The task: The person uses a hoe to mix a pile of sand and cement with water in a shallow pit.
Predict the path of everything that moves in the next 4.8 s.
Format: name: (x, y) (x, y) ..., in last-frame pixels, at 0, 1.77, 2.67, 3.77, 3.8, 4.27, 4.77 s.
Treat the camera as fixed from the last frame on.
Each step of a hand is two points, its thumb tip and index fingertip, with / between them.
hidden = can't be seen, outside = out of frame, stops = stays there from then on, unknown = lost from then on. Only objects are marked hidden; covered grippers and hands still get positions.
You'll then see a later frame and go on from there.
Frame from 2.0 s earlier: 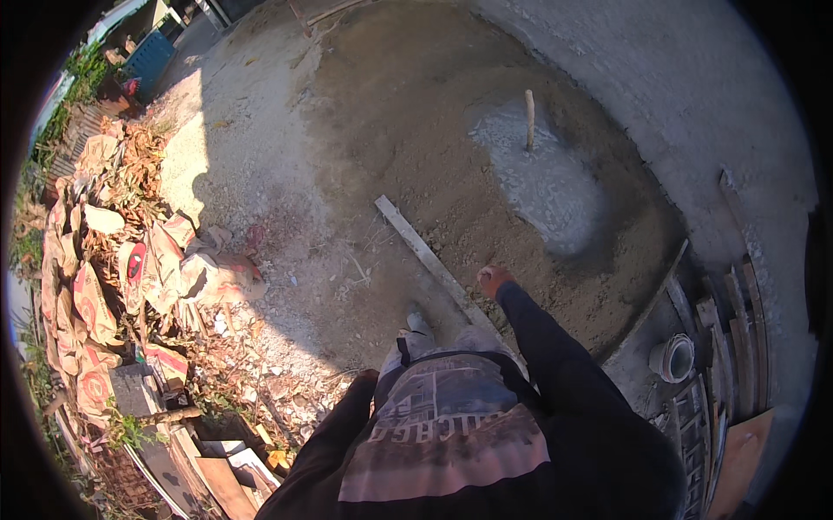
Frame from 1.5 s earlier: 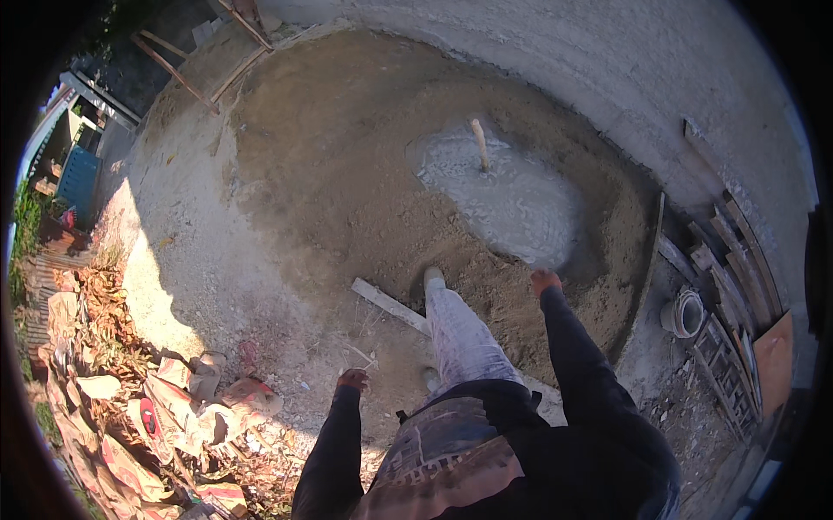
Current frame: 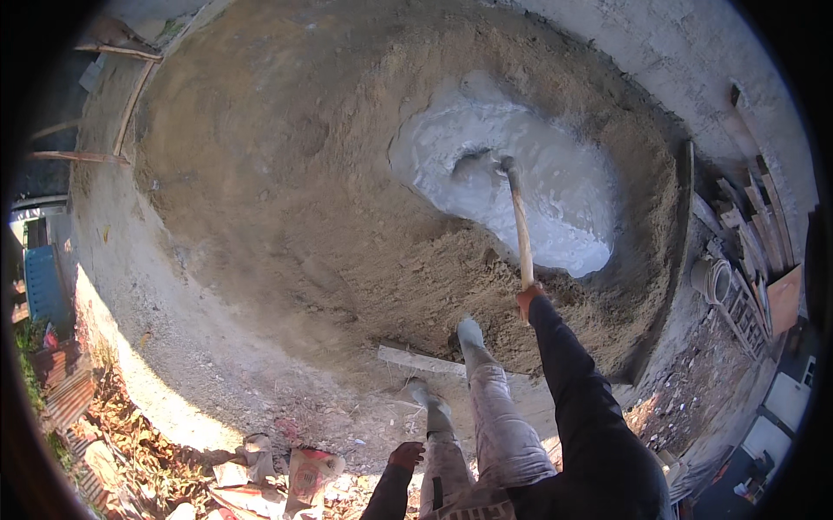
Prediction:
wooden-handled hoe: (518, 214) (616, 234) (250, 99) (249, 15) (254, 12) (309, 37) (338, 42)
left hand: (417, 447)/(420, 445) (231, 408)/(237, 407) (142, 226)/(148, 229) (259, 29)/(258, 31) (264, 28)/(263, 30) (321, 54)/(317, 55) (337, 47)/(330, 54)
right hand: (523, 290)/(532, 288) (541, 269)/(573, 278) (241, 134)/(257, 139) (228, 40)/(232, 44) (233, 37)/(236, 42) (283, 63)/(291, 70) (252, 59)/(281, 70)

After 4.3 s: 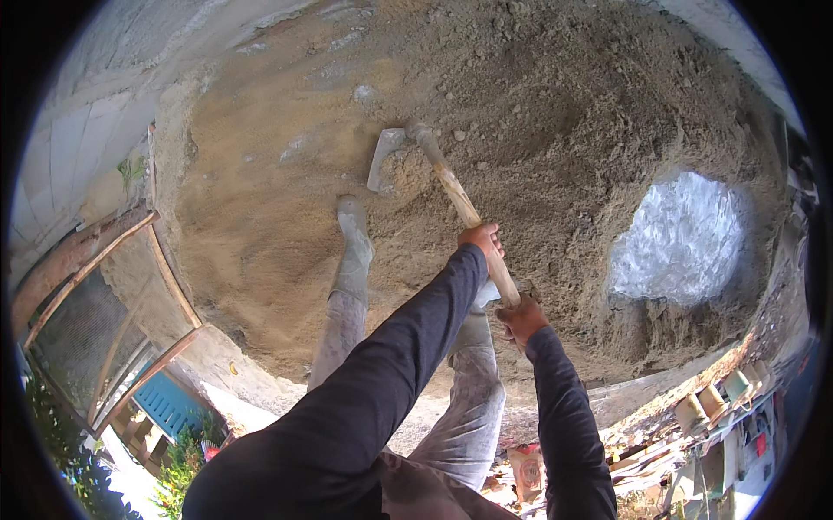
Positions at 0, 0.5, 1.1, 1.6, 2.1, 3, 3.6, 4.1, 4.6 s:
wooden-handled hoe: (461, 201) (603, 318) (336, 229) (509, 282) (603, 384) (507, 306) (609, 380) (338, 204) (356, 88)
left hand: (498, 225)/(493, 231) (633, 378)/(625, 384) (366, 228)/(362, 234) (541, 295)/(537, 299) (623, 437)/(617, 438) (537, 310)/(533, 316) (632, 437)/(626, 438) (381, 204)/(376, 213) (380, 106)/(376, 109)
right hand: (497, 314)/(506, 309) (596, 476)/(616, 460) (377, 319)/(383, 307) (543, 379)/(551, 369) (581, 508)/(601, 498) (545, 388)/(555, 374) (591, 510)/(619, 487) (403, 313)/(410, 298) (366, 171)/(375, 172)

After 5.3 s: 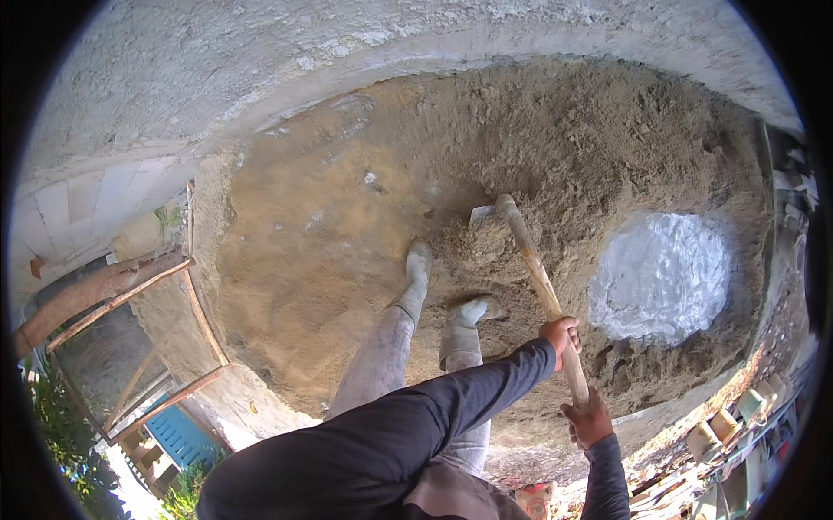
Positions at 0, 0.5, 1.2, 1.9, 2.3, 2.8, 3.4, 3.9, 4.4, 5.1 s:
wooden-handled hoe: (539, 279) (542, 279) (465, 153) (604, 268) (457, 145) (566, 180) (527, 205) (525, 240) (561, 329) (406, 250)
left hand: (577, 318)/(573, 324) (588, 337)/(581, 345) (482, 175)/(479, 177) (626, 344)/(616, 350) (477, 169)/(471, 172) (583, 216)/(577, 219) (544, 274)/(534, 278) (545, 268)/(536, 271) (558, 369)/(545, 369) (351, 265)/(348, 256)
right hand: (565, 407)/(577, 399) (563, 452)/(586, 424) (478, 229)/(486, 229) (581, 447)/(601, 430) (476, 240)/(481, 230) (565, 288)/(573, 279) (506, 364)/(517, 345) (531, 343)/(546, 329) (505, 480)/(510, 457) (337, 405)/(335, 401)

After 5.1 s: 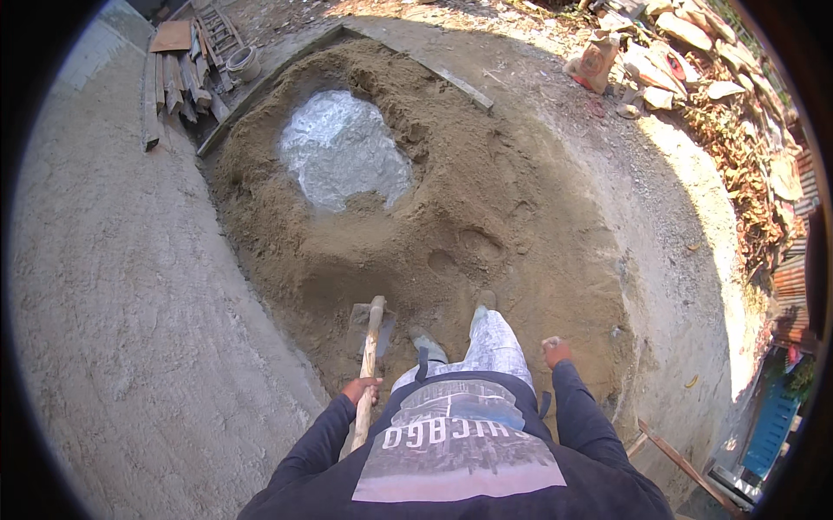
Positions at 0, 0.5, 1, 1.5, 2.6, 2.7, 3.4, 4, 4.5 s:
wooden-handled hoe: (370, 354) (562, 253) (594, 264) (585, 273) (582, 271) (583, 266) (506, 210) (442, 206) (561, 271)
left hand: (390, 376)/(387, 379) (512, 333)/(500, 320) (556, 293)/(550, 286) (545, 306)/(538, 302) (546, 307)/(540, 303) (549, 302)/(545, 297) (473, 235)/(468, 237) (337, 245)/(334, 236) (507, 283)/(508, 279)
right hand: (558, 339)/(560, 342) (545, 258)/(543, 262) (587, 266)/(590, 269) (545, 249)/(545, 246) (576, 273)/(575, 279) (576, 269)/(576, 274) (495, 217)/(496, 221) (409, 202)/(408, 206) (555, 273)/(554, 276)

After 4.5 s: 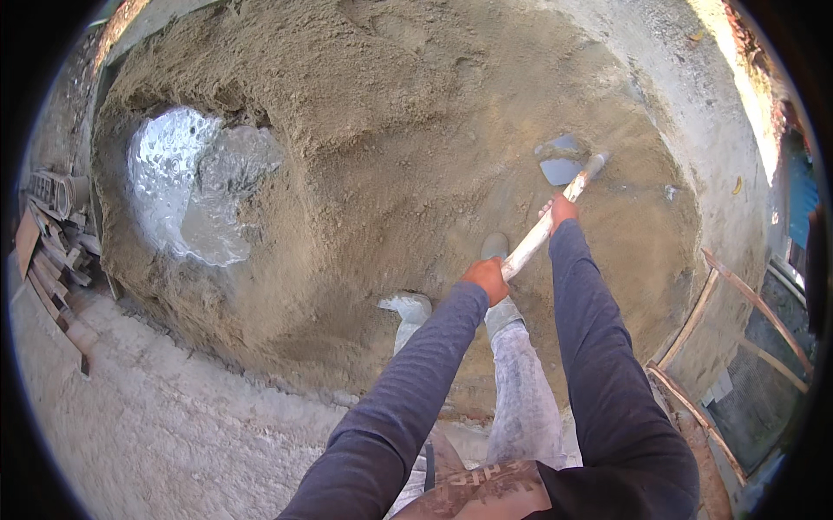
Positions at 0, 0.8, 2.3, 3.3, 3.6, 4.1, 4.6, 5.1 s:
wooden-handled hoe: (565, 201) (272, 332) (247, 335) (357, 324) (279, 367) (429, 322) (645, 222) (672, 114)
left hand: (497, 285)/(494, 271) (177, 423)/(172, 408) (211, 462)/(204, 445) (309, 409)/(305, 394) (239, 457)/(232, 439) (335, 499)/(337, 472) (610, 430)/(572, 380) (668, 285)/(625, 236)
right hand: (551, 195)/(551, 199) (265, 305)/(267, 315) (226, 341)/(237, 338) (350, 317)/(354, 318) (279, 348)/(283, 352) (414, 284)/(421, 296) (652, 187)/(652, 196) (630, 100)/(630, 113)

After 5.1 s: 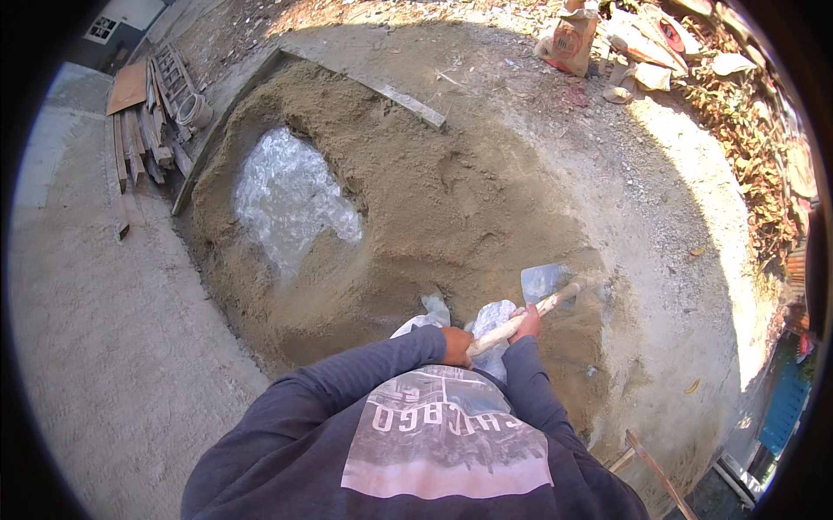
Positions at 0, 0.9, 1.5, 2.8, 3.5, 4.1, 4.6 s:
wooden-handled hoe: (531, 315) (498, 221) (313, 211) (391, 257) (459, 287) (407, 282) (276, 254)
left hand: (468, 366)/(466, 348) (456, 241)/(457, 238) (238, 230)/(242, 225) (335, 256)/(339, 254) (406, 346)/(404, 336) (365, 316)/(361, 310) (204, 321)/(200, 309)
right hand: (529, 303)/(525, 309) (499, 224)/(497, 227) (320, 207)/(319, 210) (406, 252)/(405, 256) (452, 286)/(454, 290) (406, 282)/(407, 283) (262, 259)/(264, 263)

